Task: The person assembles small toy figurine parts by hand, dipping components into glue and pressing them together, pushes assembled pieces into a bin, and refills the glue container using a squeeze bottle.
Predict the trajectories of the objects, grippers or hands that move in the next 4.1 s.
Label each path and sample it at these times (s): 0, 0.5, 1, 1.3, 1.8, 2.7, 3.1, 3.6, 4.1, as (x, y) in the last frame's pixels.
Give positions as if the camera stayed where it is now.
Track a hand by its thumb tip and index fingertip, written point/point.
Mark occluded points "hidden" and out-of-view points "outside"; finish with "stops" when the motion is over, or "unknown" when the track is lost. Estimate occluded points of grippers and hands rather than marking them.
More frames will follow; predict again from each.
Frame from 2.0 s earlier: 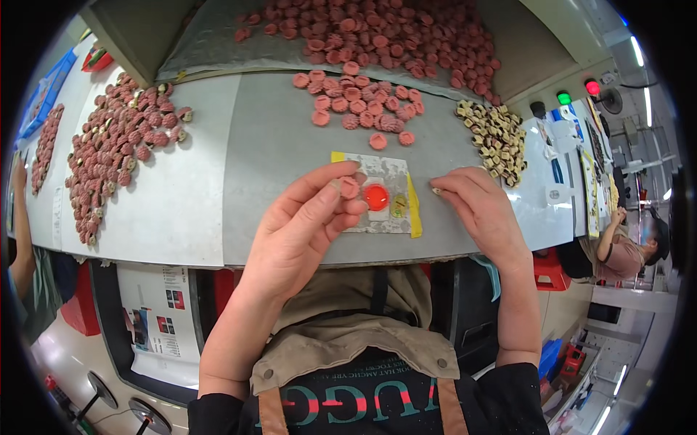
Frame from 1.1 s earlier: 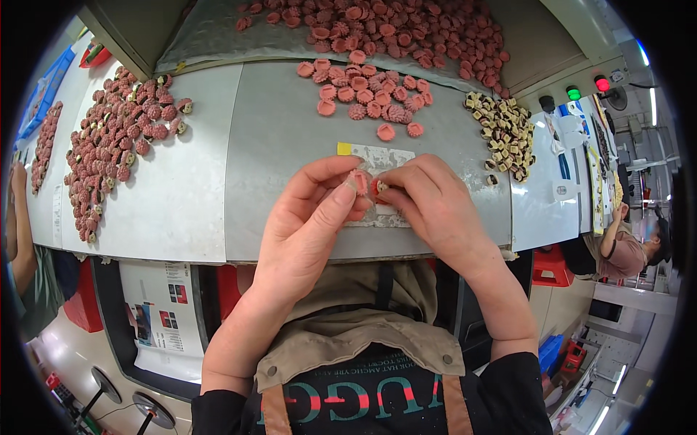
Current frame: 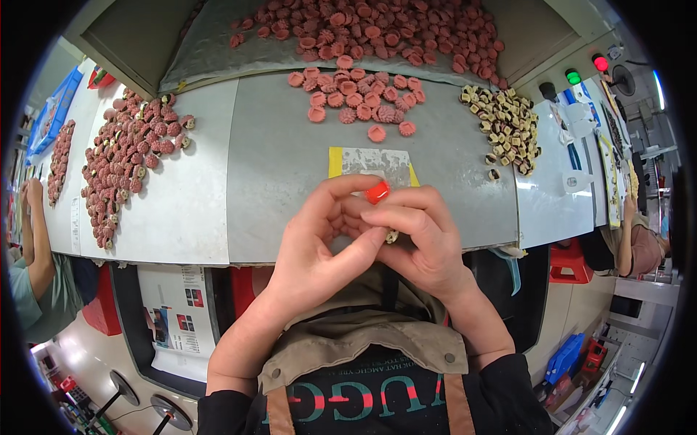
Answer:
pink berry-shaped cap: (379, 210) (393, 225) hidden hidden hidden hidden hidden hidden hidden
pink berry-shaped cap: (317, 114) (317, 114) (317, 114) (317, 114) (323, 135) (337, 181) (337, 181) (339, 177) (350, 184)
cream and brown figurine: (493, 174) (493, 174) (493, 174) (493, 174) (481, 181) (444, 173) (436, 175) (371, 195) (384, 187)
left hand: (379, 230)/(372, 186) (397, 239)/(389, 184) (214, 143)/(211, 129) (286, 124)/(289, 92) (308, 123)/(313, 101) (307, 175)/(333, 155) (303, 181)/(330, 157) (311, 182)/(328, 158) (325, 189)/(341, 168)
right hand: (359, 245)/(375, 217) (382, 234)/(397, 218) (488, 191)/(498, 173) (501, 171)/(507, 153) (485, 192)/(486, 179) (449, 185)/(444, 163) (445, 180)/(438, 168) (376, 204)/(375, 189) (383, 197)/(385, 182)

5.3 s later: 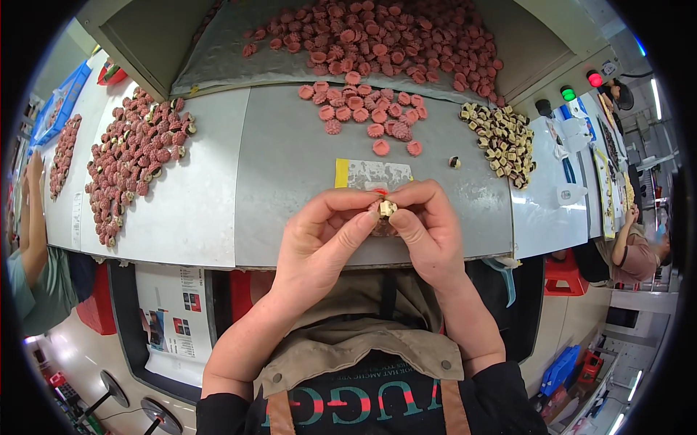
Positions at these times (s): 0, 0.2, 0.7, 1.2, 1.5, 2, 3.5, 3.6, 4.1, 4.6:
pink berry-shaped cap: (380, 210) (382, 214) (387, 224) (382, 225) (388, 221) hidden hidden hidden hidden hidden
cream and brown figurine: (388, 209) (388, 213) (395, 225) (389, 229) (392, 225) (331, 185) hidden hidden hidden hidden
pink berry-shaped cap: (381, 147) (381, 147) (381, 147) (381, 147) (381, 147) (381, 147) (348, 191) (347, 194) (344, 192) (358, 198)
cream and brown figurine: (454, 162) (454, 162) (454, 162) (454, 162) (454, 162) (454, 162) (426, 188) (401, 199) (381, 203) (392, 198)
left hand: (371, 218)/(376, 198) (372, 220)/(378, 197) (354, 202)/(363, 176) (387, 238)/(370, 180) (395, 236)/(381, 186) (327, 194)/(324, 172) (325, 189)/(347, 168) (325, 191)/(345, 168) (335, 199)/(342, 170) (342, 202)/(354, 180)
right hand: (393, 217)/(394, 202) (383, 228)/(393, 206) (369, 243)/(379, 206) (365, 230)/(385, 208) (371, 224)/(393, 209) (431, 214)/(444, 188) (433, 197)/(429, 183) (412, 204)/(405, 189) (392, 210)/(378, 194) (399, 212)/(391, 194)

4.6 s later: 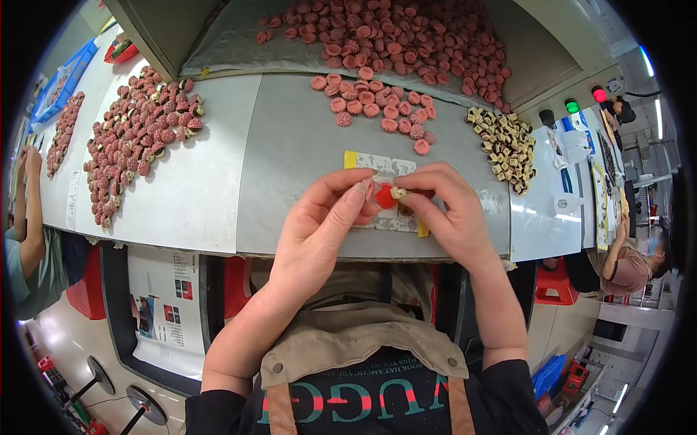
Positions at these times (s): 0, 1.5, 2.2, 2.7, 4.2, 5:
pink berry-shaped cap: (367, 189) hidden (200, 131) stops
cream and brown figurine: (397, 192) (392, 227) hidden hidden hidden hidden
pink berry-shaped cap: (343, 119) hidden hidden (331, 177) (362, 193) (378, 196)
cream and brown figurine: hidden hidden hidden (460, 205) (383, 194) (388, 196)
left hand: (354, 191)/(365, 171) (397, 231)/(392, 182) (364, 128)/(365, 111) (337, 172)/(348, 163) (345, 193)/(359, 172) (367, 196)/(377, 181)
right hand: (406, 206)/(400, 188) (402, 235)/(418, 213) (497, 189)/(502, 182) (465, 215)/(467, 194) (393, 205)/(391, 191) (397, 206)/(394, 188)

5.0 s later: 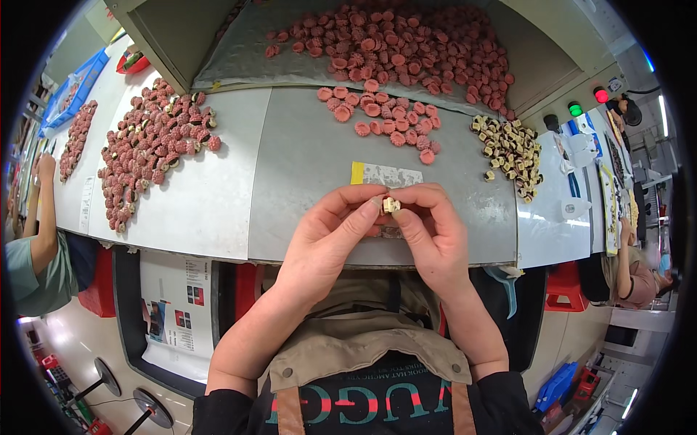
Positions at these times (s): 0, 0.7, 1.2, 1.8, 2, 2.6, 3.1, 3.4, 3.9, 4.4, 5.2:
cream and brown figurine: (391, 204) (399, 215) (407, 232) (406, 233) (362, 211) hidden hidden hidden hidden hidden hidden
pink berry-shaped cap: (362, 128) (362, 128) (362, 128) (362, 128) (362, 128) (362, 139) (361, 207) (373, 205) (364, 196) (359, 207) (370, 212)
cream and brown figurine: (489, 175) (489, 175) (489, 175) (489, 175) (489, 175) (471, 206) (453, 197) (410, 210) (386, 198) (383, 204) (378, 214)
left hand: (371, 205)/(380, 190) (385, 221)/(391, 199) (395, 225)/(391, 190) (405, 246)/(393, 185) (359, 217)/(357, 183) (371, 146)/(372, 132) (363, 209)/(369, 183) (366, 202)/(377, 182) (357, 195)/(365, 173) (353, 206)/(362, 184) (362, 195)/(385, 193)
right hand: (400, 214)/(397, 197) (402, 222)/(406, 205) (392, 240)/(406, 211) (389, 240)/(406, 219) (419, 227)/(430, 212) (476, 208)/(475, 194) (464, 206)/(464, 192) (426, 214)/(423, 199) (402, 207)/(397, 192) (404, 219)/(399, 208) (394, 217)/(392, 203)

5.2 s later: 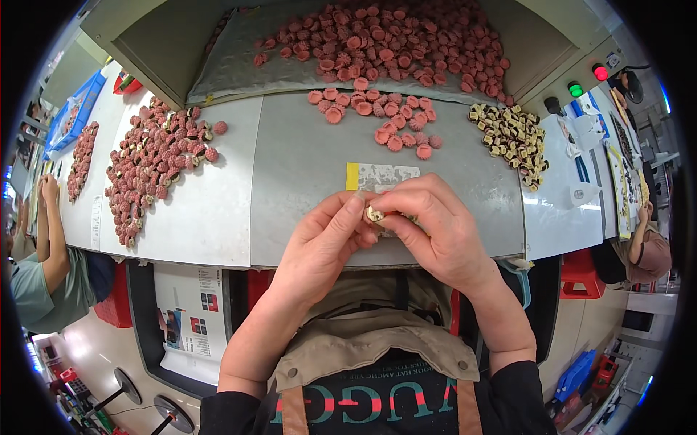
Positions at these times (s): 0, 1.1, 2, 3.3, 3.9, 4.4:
cream and brown figurine: (375, 214) (399, 242) (242, 146) hidden hidden hidden
pink berry-shaped cap: hidden hidden hidden (305, 166) (276, 156) hidden
cream and brown figurine: hidden hidden hidden (460, 190) (448, 188) (437, 190)
left hand: (352, 198)/(377, 193) (387, 232)/(377, 189) (251, 157)/(243, 135) (296, 177)/(305, 154) (271, 169)/(271, 148) (277, 167)/(279, 147)
right hand: (386, 218)/(381, 204) (378, 248)/(389, 216) (483, 159)/(484, 143) (465, 199)/(462, 185) (459, 198)/(459, 182) (447, 199)/(445, 187)

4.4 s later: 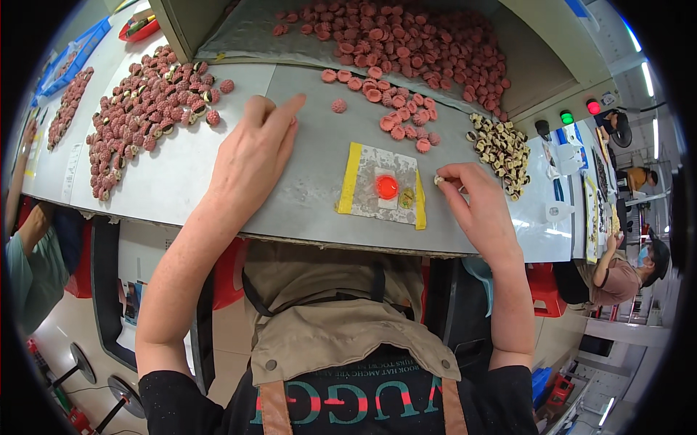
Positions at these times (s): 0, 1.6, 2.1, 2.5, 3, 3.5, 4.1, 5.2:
pink berry-shaped cap: hidden (369, 175) (373, 172) (378, 179) (386, 190) (383, 199) (380, 209) hidden
cream and brown figurine: (439, 179) (398, 175) (382, 171) (386, 178) (393, 190) (402, 218) (382, 215) hidden
left hand: (289, 129)/(294, 110) (353, 168)/(368, 157) (364, 178)/(373, 157) (369, 179)/(377, 163) (380, 184)/(391, 176) (396, 221)/(379, 167) (376, 225)/(371, 181) (198, 139)/(187, 108)
right hand: (447, 189)/(446, 177) (401, 187)/(401, 172) (385, 183)/(389, 167) (388, 189)/(396, 170) (394, 201)/(403, 183) (378, 227)/(396, 197) (374, 227)/(390, 202) (374, 221)/(381, 205)

